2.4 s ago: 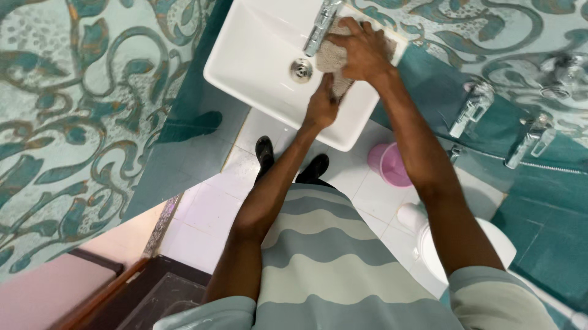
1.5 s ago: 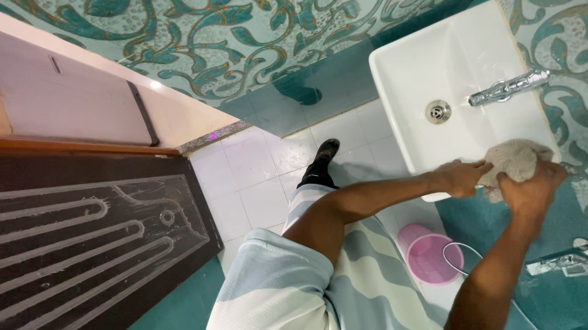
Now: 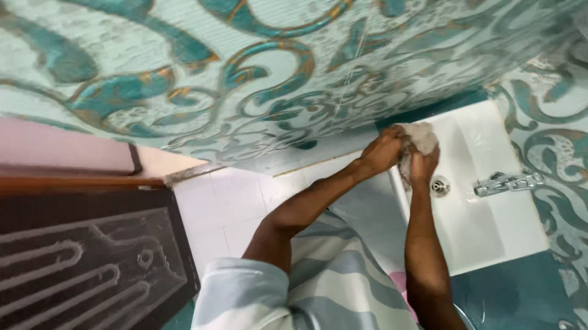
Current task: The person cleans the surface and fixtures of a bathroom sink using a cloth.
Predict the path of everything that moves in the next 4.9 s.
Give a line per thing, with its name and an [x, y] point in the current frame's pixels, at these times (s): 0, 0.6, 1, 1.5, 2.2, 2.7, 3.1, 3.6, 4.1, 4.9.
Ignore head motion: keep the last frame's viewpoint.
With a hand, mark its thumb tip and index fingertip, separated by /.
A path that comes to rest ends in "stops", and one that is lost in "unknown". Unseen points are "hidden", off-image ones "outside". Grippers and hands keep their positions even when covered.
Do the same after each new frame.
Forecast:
beige cleaning cloth: [417, 141] [433, 147] [495, 124] [535, 136] [435, 140] [446, 233] [452, 252] [447, 221] [427, 161] [401, 137]
left hand: [401, 151]/[409, 142] [421, 162]/[432, 144] [458, 140]/[482, 113] [494, 134]/[530, 124] [408, 176]/[423, 153] [433, 270]/[446, 242] [435, 291]/[452, 264] [434, 249]/[446, 221] [426, 200]/[423, 161] [397, 169]/[396, 146]
right hand: [399, 163]/[416, 142] [431, 153]/[439, 142] [475, 133]/[501, 126] [506, 131]/[553, 145] [427, 165]/[445, 137] [450, 247]/[450, 228] [453, 276]/[462, 249] [443, 233]/[460, 215] [421, 166]/[434, 160] [405, 145]/[414, 143]

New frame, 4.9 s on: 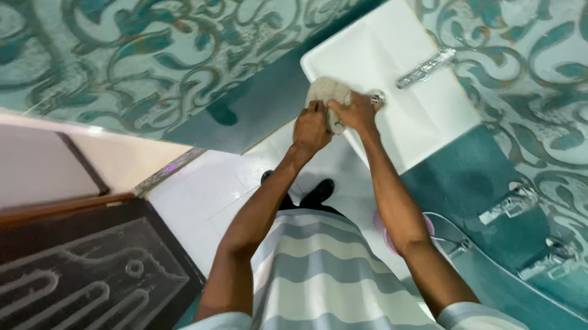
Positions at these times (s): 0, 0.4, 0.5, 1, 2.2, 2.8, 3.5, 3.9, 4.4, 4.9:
beige cleaning cloth: [328, 97] [370, 159] [366, 166] [366, 89] [416, 177] [375, 105] [385, 137] [451, 204] [421, 158] [434, 203]
left hand: [330, 131]/[324, 107] [350, 191]/[362, 178] [346, 182]/[354, 172] [342, 107]/[366, 90] [392, 198]/[416, 172] [357, 127]/[381, 112] [368, 129]/[392, 126] [416, 217]/[451, 197] [405, 187]/[426, 157] [408, 207]/[434, 202]
right hand: [333, 104]/[345, 100] [367, 173]/[379, 163] [364, 168]/[378, 159] [359, 95]/[365, 113] [409, 195]/[419, 187] [370, 130]/[382, 110] [385, 146]/[387, 155] [442, 226]/[463, 211] [419, 174]/[435, 160] [415, 215]/[441, 207]

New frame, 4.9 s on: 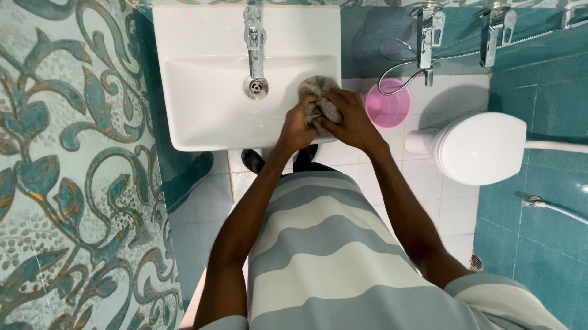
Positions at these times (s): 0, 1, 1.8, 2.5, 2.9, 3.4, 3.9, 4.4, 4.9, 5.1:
beige cleaning cloth: [319, 100] [279, 34] outside [131, 95] [233, 117] [235, 107] [160, 66] [186, 108] [305, 108] [306, 81]
left hand: [315, 125]/[319, 98] [273, 82]/[276, 51] [184, 32]/[193, 3] [171, 125]/[141, 104] [241, 135]/[228, 113] [250, 130]/[236, 114] [182, 98]/[172, 75] [182, 131]/[174, 101] [305, 130]/[298, 107] [305, 110]/[298, 86]
right hand: [322, 125]/[326, 95] [283, 77]/[283, 29] [195, 20]/outside [159, 113]/[122, 91] [238, 124]/[236, 102] [246, 123]/[236, 98] [187, 91]/[174, 57] [190, 114]/[203, 105] [305, 127]/[303, 102] [307, 105]/[306, 74]

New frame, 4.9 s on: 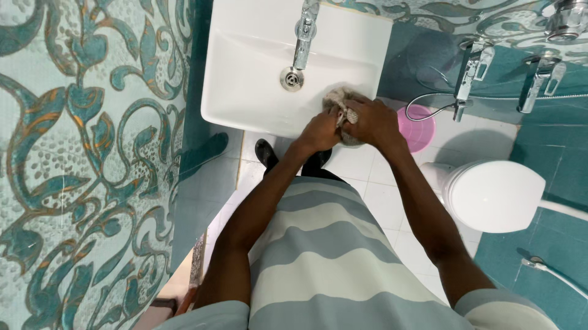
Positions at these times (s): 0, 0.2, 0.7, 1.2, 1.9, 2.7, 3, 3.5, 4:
beige cleaning cloth: [345, 109] [350, 84] [346, 100] [268, 62] [308, 104] [289, 63] [326, 95] [306, 87] [243, 64]
left hand: [339, 130]/[337, 107] [341, 112]/[340, 88] [341, 122]/[334, 97] [283, 92]/[272, 68] [302, 118]/[294, 103] [312, 99]/[294, 71] [336, 120]/[324, 88] [308, 108]/[301, 83] [258, 102]/[249, 80]
right hand: [341, 126]/[345, 103] [347, 107]/[353, 78] [345, 108]/[346, 96] [283, 78]/[272, 54] [292, 96]/[304, 87] [305, 80]/[295, 56] [331, 102]/[332, 83] [310, 97]/[303, 86] [270, 76]/[249, 41]

